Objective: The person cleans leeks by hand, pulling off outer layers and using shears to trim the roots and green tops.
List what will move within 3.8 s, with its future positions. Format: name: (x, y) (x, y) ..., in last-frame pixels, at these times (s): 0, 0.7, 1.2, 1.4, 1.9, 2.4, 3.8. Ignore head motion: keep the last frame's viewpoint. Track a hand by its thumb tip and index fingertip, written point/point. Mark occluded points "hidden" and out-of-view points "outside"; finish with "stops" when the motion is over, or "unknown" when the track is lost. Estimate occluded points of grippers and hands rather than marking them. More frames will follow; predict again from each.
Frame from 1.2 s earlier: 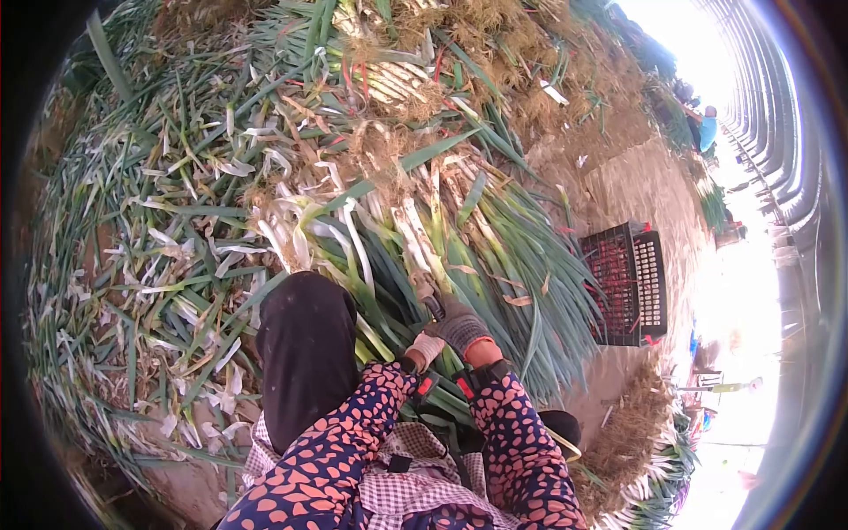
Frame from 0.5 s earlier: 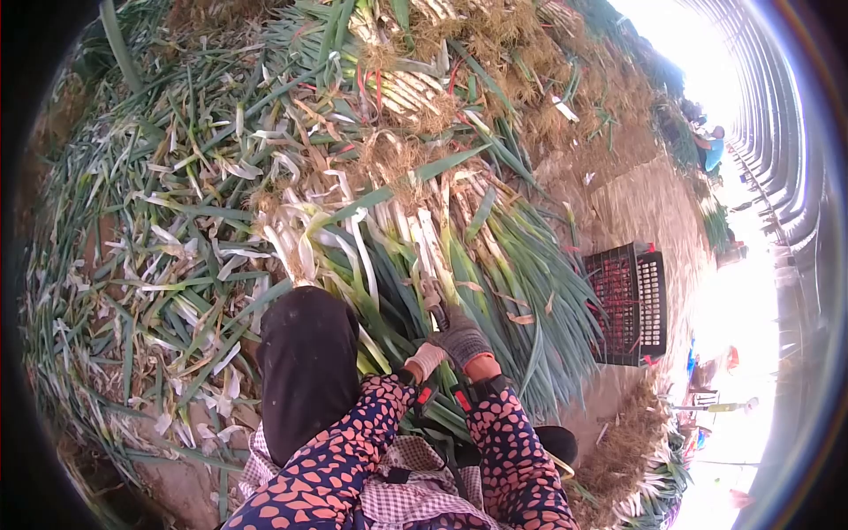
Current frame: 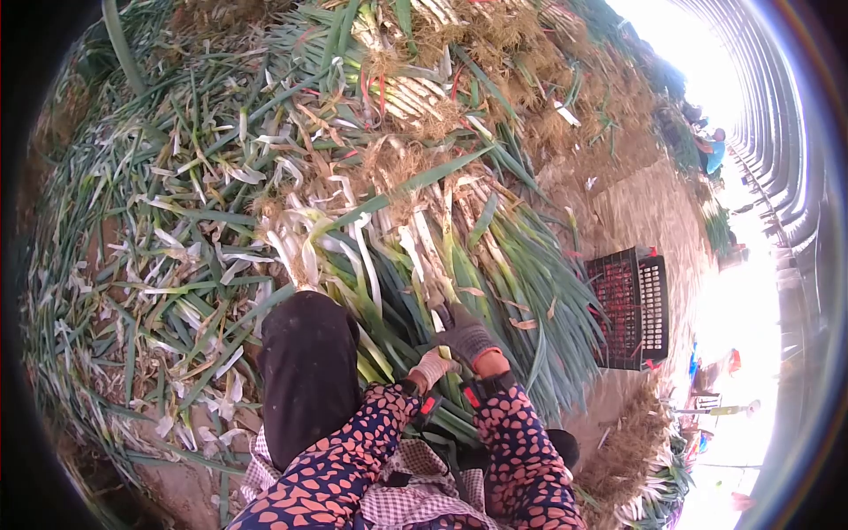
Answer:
metal shears: (439, 306) (444, 323) (482, 394) (483, 403) (497, 392) (488, 408) (461, 354)
leek with smooth white stalk: (437, 327) (433, 339) (406, 324) (379, 307) (401, 314) stops
leek with ragged outer skin: (450, 294) (450, 294) (450, 294) (450, 294) (451, 308) (457, 331) (443, 325)
left hand: (459, 365)/(456, 354) (455, 385)/(458, 377) (428, 338)/(417, 327) (399, 319)/(384, 303) (464, 328)/(448, 317) (457, 345)/(457, 329) (449, 340)/(451, 331)
right hand: (433, 337)/(448, 310) (434, 348)/(445, 320) (479, 431)/(491, 395) (483, 438)/(493, 403) (491, 426)/(502, 392) (484, 437)/(495, 405) (460, 387)/(471, 356)

